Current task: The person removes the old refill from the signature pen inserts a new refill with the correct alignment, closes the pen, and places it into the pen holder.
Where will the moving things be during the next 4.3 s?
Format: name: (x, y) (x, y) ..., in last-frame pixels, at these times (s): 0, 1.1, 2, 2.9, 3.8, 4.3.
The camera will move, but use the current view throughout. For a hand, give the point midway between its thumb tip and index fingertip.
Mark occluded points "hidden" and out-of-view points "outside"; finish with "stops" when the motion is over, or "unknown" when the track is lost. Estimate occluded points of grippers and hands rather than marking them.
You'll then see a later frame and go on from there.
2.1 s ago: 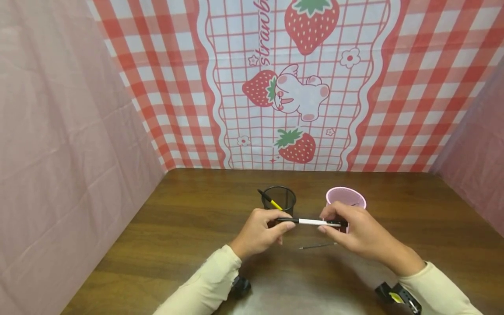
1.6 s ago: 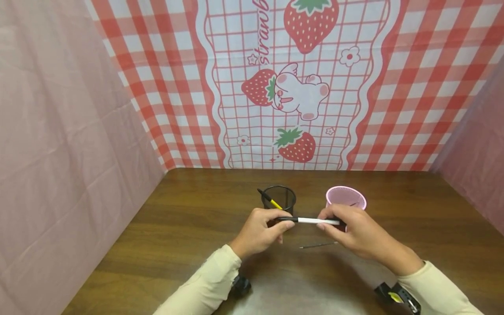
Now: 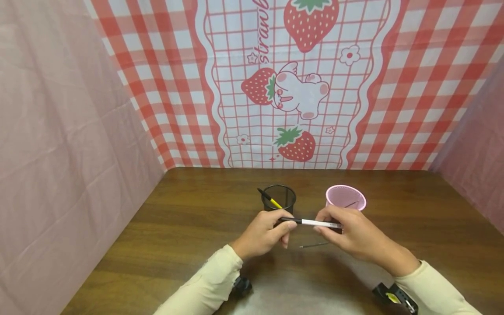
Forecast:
left hand: (299, 226) (300, 225) (295, 218) (294, 216) (293, 214) (300, 211)

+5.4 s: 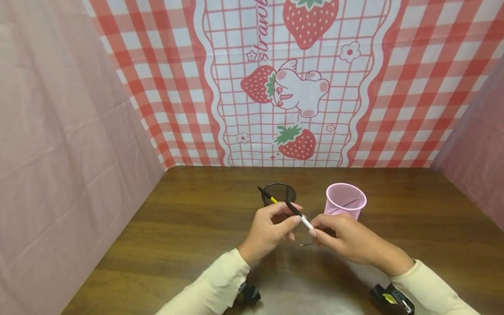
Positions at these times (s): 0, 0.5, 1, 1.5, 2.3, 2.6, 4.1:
white pen with black grip: (306, 222) (305, 221) (301, 219) (297, 215) (288, 209) (283, 203) (265, 191)
left hand: (306, 214) (304, 214) (299, 209) (295, 204) (285, 198) (279, 194) (262, 185)

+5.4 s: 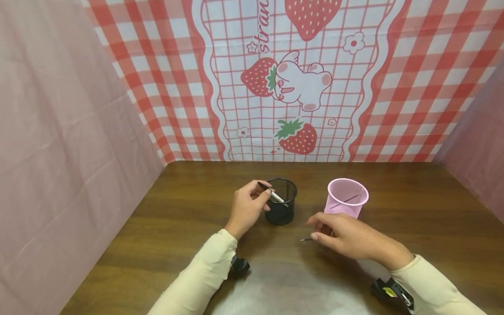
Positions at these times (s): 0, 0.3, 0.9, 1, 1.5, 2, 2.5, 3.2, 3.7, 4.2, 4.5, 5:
left hand: (276, 188) (279, 190) (280, 192) (280, 192) (281, 190) (279, 190) (280, 190) (275, 185) (274, 185) (271, 184) (269, 184) (265, 182)
right hand: (313, 231) (313, 231) (314, 231) (313, 231) (314, 232) (315, 230) (318, 228) (319, 228) (327, 223) (342, 225) (354, 226) (369, 222)

